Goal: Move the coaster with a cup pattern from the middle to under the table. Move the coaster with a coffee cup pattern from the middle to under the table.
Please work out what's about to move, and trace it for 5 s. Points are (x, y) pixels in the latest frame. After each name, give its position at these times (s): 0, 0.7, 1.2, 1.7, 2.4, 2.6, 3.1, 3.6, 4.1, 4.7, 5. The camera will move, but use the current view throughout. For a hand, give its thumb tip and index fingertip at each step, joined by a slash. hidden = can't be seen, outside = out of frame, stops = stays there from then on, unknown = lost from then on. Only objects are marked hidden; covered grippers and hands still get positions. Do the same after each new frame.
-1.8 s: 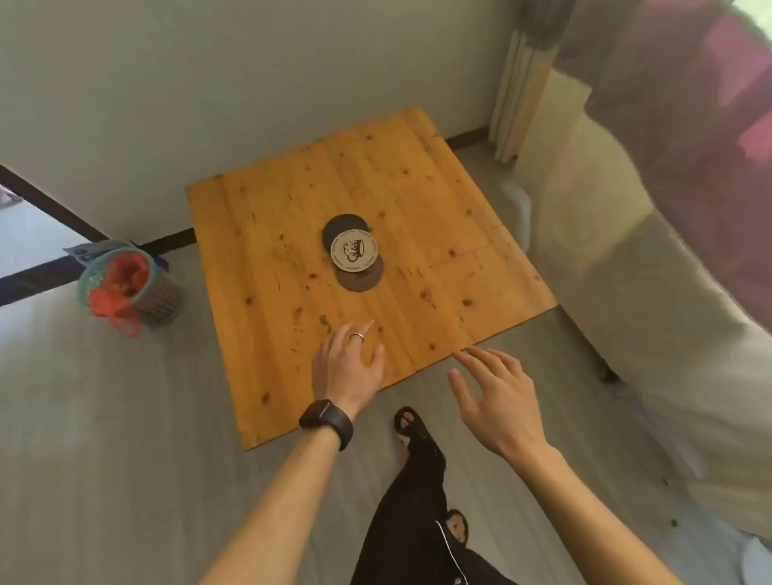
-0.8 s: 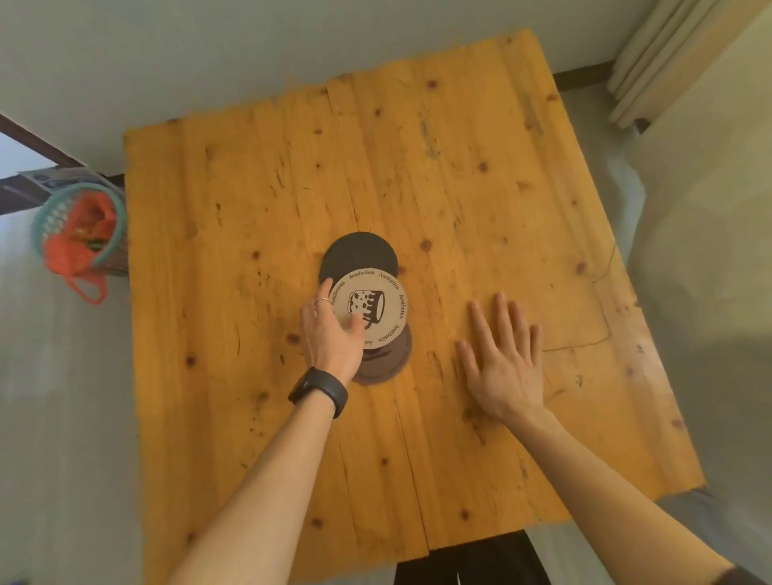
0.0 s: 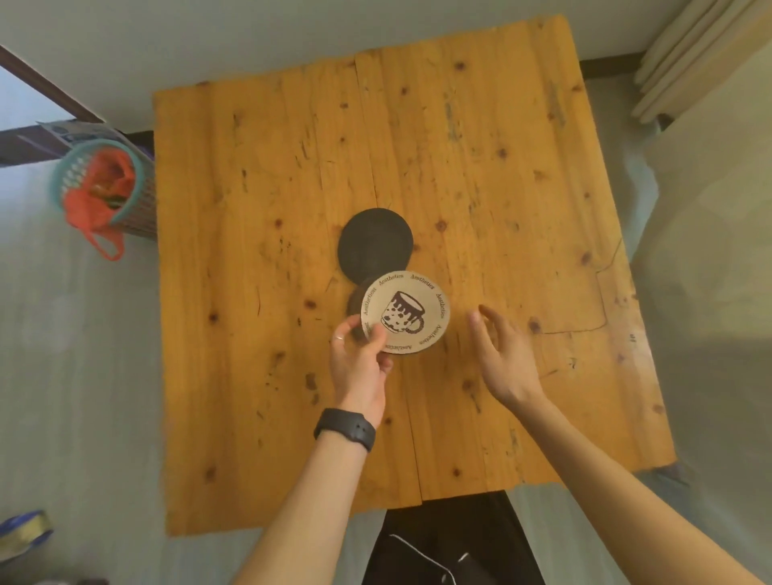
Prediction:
beige coaster with mug pattern: (405, 312) (423, 451) (413, 451) stops
brown coaster with coffee cup pattern: (358, 302) (358, 302) (358, 302) (358, 302) (358, 302) (358, 302) (384, 309) (446, 344) (569, 485) outside outside
left hand: (384, 328)/(366, 317) (388, 452)/(384, 450) (374, 446)/(371, 449) (376, 444)/(370, 451) (383, 443)/(382, 425) (395, 367)/(383, 343) (406, 341)/(392, 324) (422, 357)/(427, 343) (536, 475)/(508, 421) outside outside
right hand: (472, 314)/(479, 307) (452, 441)/(452, 420) (443, 438)/(448, 433) (442, 437)/(447, 431) (442, 428)/(450, 430) (444, 365)/(449, 348) (442, 336)/(462, 296) (469, 311)/(459, 341) (590, 480)/(597, 448) outside outside

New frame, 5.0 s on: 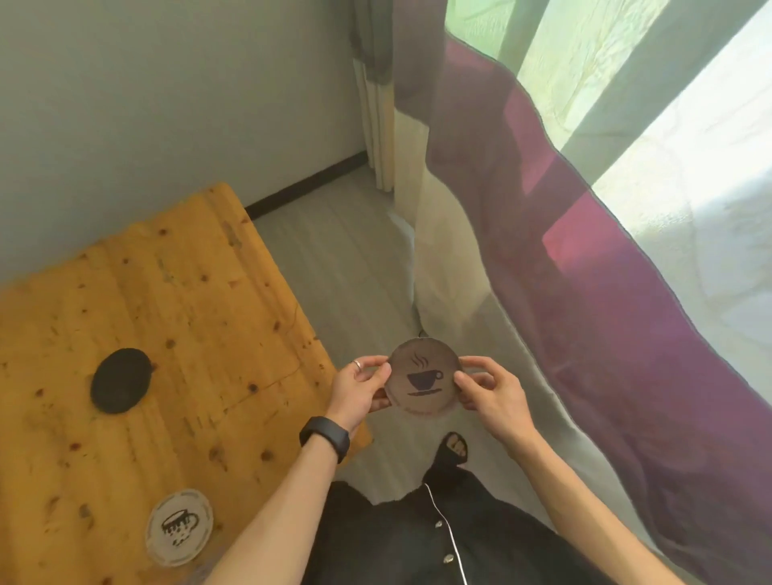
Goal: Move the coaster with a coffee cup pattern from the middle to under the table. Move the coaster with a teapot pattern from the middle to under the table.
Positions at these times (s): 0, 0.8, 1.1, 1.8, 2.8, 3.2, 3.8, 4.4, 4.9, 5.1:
brown coaster with coffee cup pattern: (423, 376) (312, 282) (258, 270) (243, 299) (247, 307) stops
green coaster with dotted teapot pattern: (121, 380) (121, 380) (121, 380) (121, 380) (121, 380) (121, 380) (121, 380) (117, 379) (85, 346) (155, 291)
left hand: (388, 367)/(388, 363) (297, 307)/(289, 305) (251, 291)/(248, 296) (246, 316)/(246, 321) (251, 326)/(243, 335) (253, 324)/(243, 332) (172, 352)/(157, 368) (145, 389)/(114, 380) (75, 362)/(74, 360) (140, 310)/(138, 310)
right hand: (456, 374)/(454, 362) (325, 257)/(321, 255) (259, 242)/(256, 243) (227, 282)/(231, 283) (234, 289)/(237, 286) (243, 287)/(232, 298) (180, 308)/(161, 312) (180, 308)/(152, 310) (151, 305)/(163, 309) (147, 257)/(164, 273)

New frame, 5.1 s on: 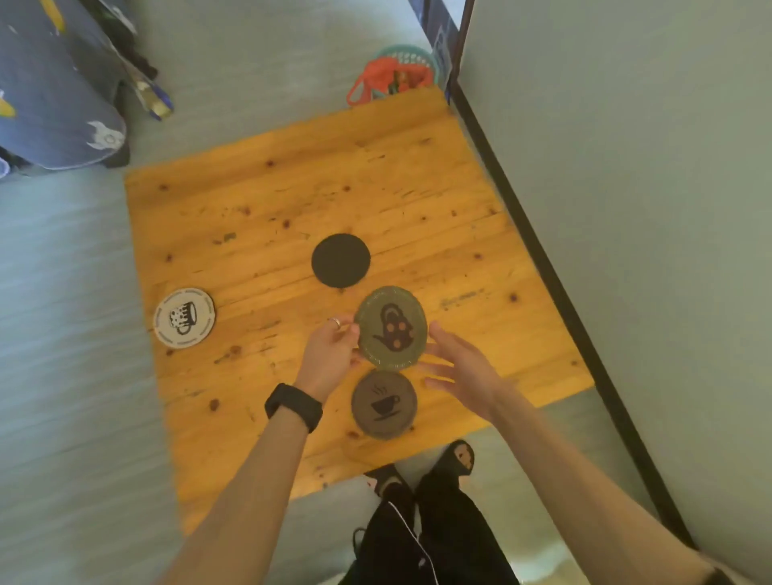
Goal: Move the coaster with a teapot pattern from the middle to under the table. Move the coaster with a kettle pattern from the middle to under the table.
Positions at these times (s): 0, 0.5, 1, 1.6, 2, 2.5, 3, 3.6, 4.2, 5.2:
green coaster with dotted teapot pattern: (391, 327) (536, 459) (717, 394) (653, 257) (545, 210) (469, 222) (456, 225) stops
left hand: (355, 322)/(361, 316) (508, 453)/(499, 433) (696, 391)/(685, 365) (636, 278)/(615, 266) (537, 231)/(526, 240) (476, 240)/(476, 251) (465, 241)/(467, 247) (465, 244)/(467, 247) (468, 242)/(446, 247) (372, 255)/(348, 264)
right hand: (432, 325)/(420, 331) (554, 494)/(561, 485) (755, 412)/(757, 408) (686, 247)/(687, 239) (556, 182)/(554, 177) (461, 198)/(458, 199) (444, 202)/(442, 202) (447, 206)/(445, 204) (451, 204)/(437, 211) (383, 204)/(354, 194)

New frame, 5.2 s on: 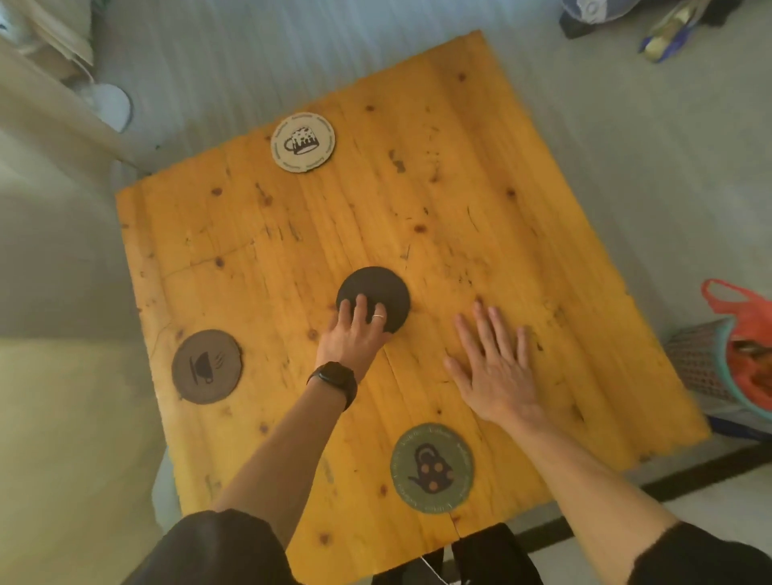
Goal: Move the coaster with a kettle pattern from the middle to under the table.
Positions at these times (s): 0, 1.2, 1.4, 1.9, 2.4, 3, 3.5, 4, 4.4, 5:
gray coaster with kettle pattern: (374, 299) (538, 526) (596, 544) outside outside (760, 222) (602, 172) (550, 184) (531, 230) (524, 235)
left hand: (382, 343)/(371, 313) (525, 488)/(531, 470) (626, 509)/(619, 458) outside outside (765, 239)/(727, 233) (616, 194)/(595, 207) (571, 206)/(564, 215) (546, 253)/(548, 257) (542, 261)/(541, 263)
right hand: (450, 356)/(466, 313) (575, 514)/(572, 505) (662, 543)/(665, 530) outside outside outside (630, 121)/(618, 113) (548, 135)/(541, 133) (521, 192)/(514, 195) (516, 201)/(512, 200)

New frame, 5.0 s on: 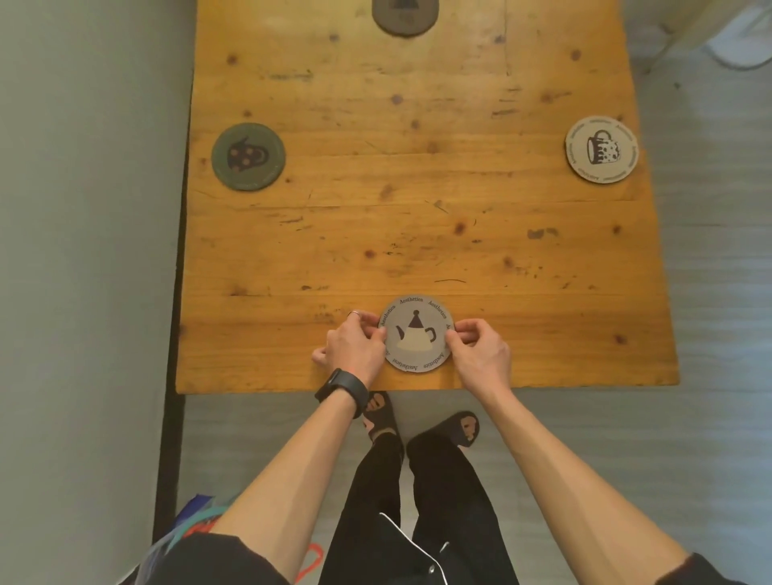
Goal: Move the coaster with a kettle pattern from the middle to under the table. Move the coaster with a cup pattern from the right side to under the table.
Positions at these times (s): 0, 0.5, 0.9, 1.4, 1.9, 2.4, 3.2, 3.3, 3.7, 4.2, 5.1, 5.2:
left hand: (380, 321)/(378, 320) (381, 333)/(383, 306) (374, 353)/(390, 314) (402, 360)/(409, 327) (530, 394)/(542, 338) outside outside outside outside outside (621, 161)/(595, 187) (615, 164)/(590, 190)
right hand: (451, 328)/(455, 328) (448, 330)/(455, 329) (445, 341)/(447, 317) (449, 363)/(454, 329) (721, 549)/(706, 494) outside outside outside outside outside (622, 105)/(584, 102) (610, 110)/(578, 106)

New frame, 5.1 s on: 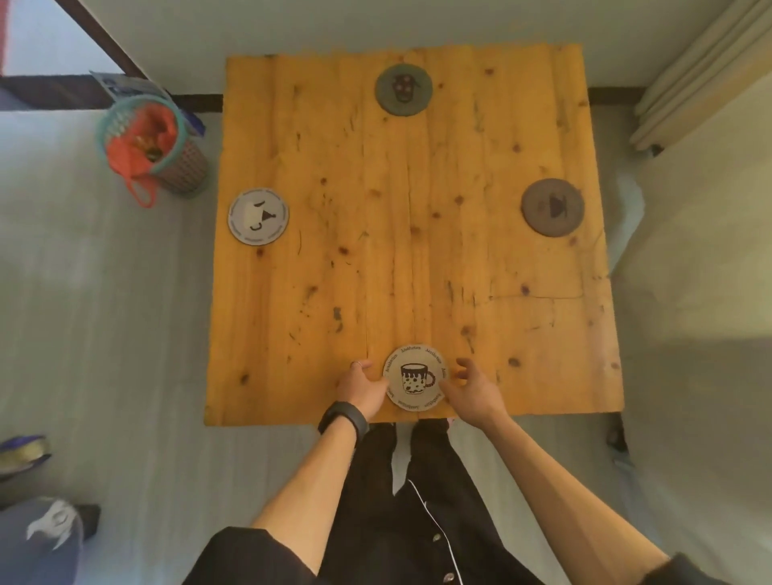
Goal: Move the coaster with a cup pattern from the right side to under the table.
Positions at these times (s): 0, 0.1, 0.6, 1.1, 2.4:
left hand: (389, 376)/(374, 363) (389, 375)/(375, 362) (386, 368)/(382, 362) (388, 367)/(385, 358) (390, 279)/(374, 242)
right hand: (440, 379)/(457, 360) (440, 373)/(456, 357) (449, 361)/(453, 358) (446, 365)/(448, 361) (438, 283)/(445, 263)

